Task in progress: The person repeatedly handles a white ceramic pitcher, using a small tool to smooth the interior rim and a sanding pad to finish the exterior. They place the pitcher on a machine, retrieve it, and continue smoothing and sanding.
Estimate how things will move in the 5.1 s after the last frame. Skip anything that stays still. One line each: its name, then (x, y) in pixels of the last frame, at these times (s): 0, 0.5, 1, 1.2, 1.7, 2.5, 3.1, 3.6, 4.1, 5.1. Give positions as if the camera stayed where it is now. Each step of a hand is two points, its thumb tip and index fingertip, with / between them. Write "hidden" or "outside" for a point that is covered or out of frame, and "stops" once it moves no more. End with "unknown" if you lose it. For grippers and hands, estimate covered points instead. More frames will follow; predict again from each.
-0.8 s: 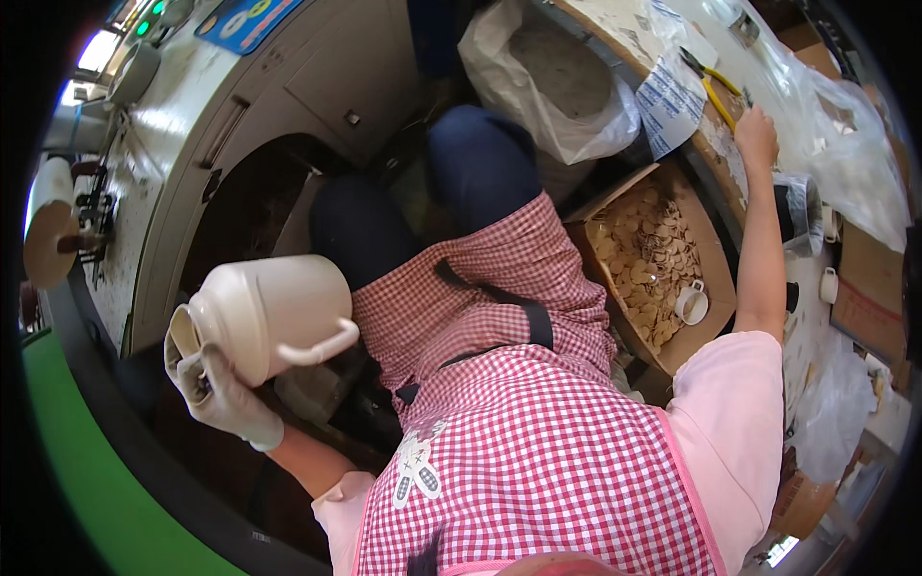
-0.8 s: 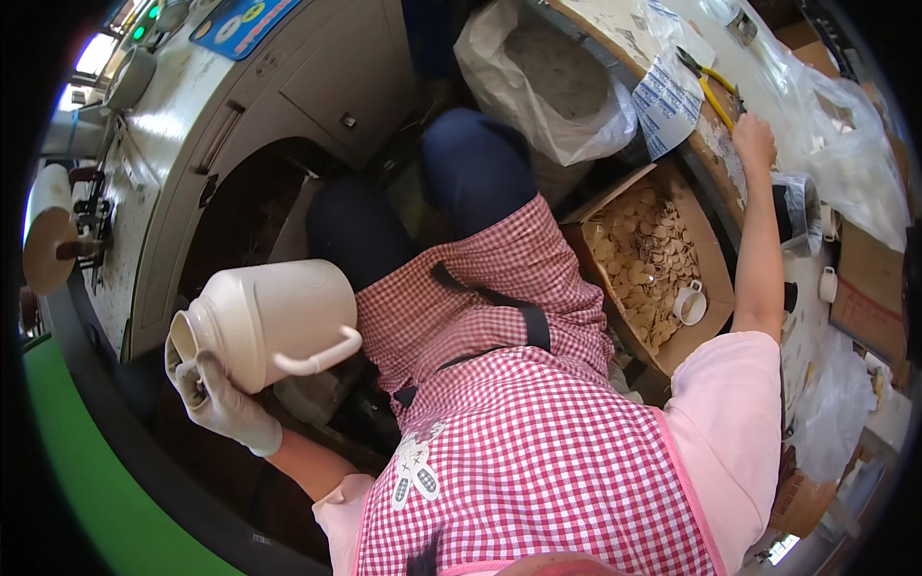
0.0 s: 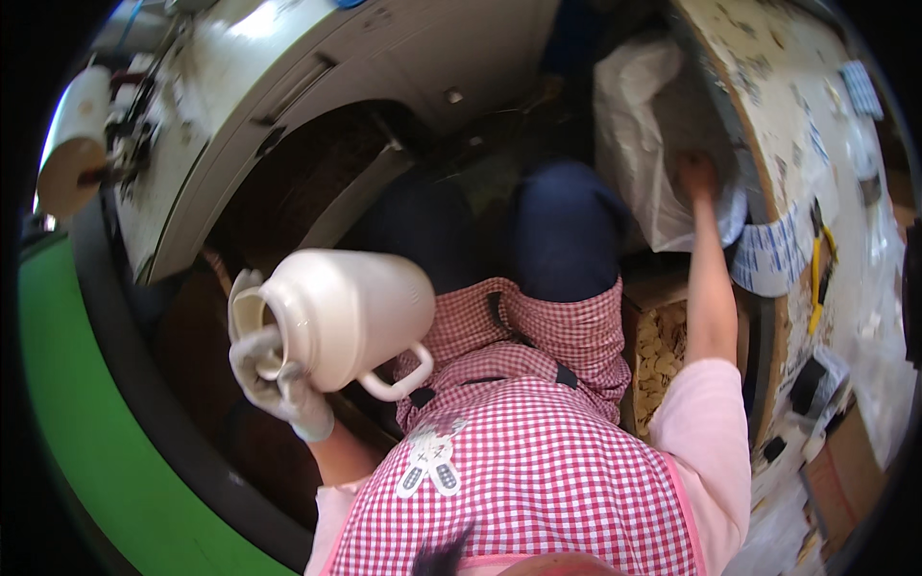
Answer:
white pitcher with handle: (343, 317) (390, 365) (395, 386) (397, 380) (397, 373) (493, 252) (495, 264) (519, 275) (515, 274) (523, 268)
small translucent plastic ring: hidden (656, 206) (413, 415) hidden hidden hidden hidden hidden hidden hidden
cream hollow cylindrical shell: (75, 144) (75, 144) (75, 144) (75, 144) (75, 144) (75, 144) hidden hidden outside hidden
left hand: (299, 366)/(276, 327) (432, 373)/(314, 344) (462, 401)/(383, 384) (475, 405)/(411, 383) (474, 390)/(409, 360) (430, 301)/(463, 238) (434, 319)/(466, 261) (438, 326)/(476, 272) (436, 328)/(472, 275) (444, 317)/(481, 266)
right hand: (680, 153)/(685, 156) (636, 242)/(628, 221) (453, 433)/(415, 422) (457, 406)/(434, 395) (456, 421)/(463, 386) (408, 49)/(421, 66) unknown

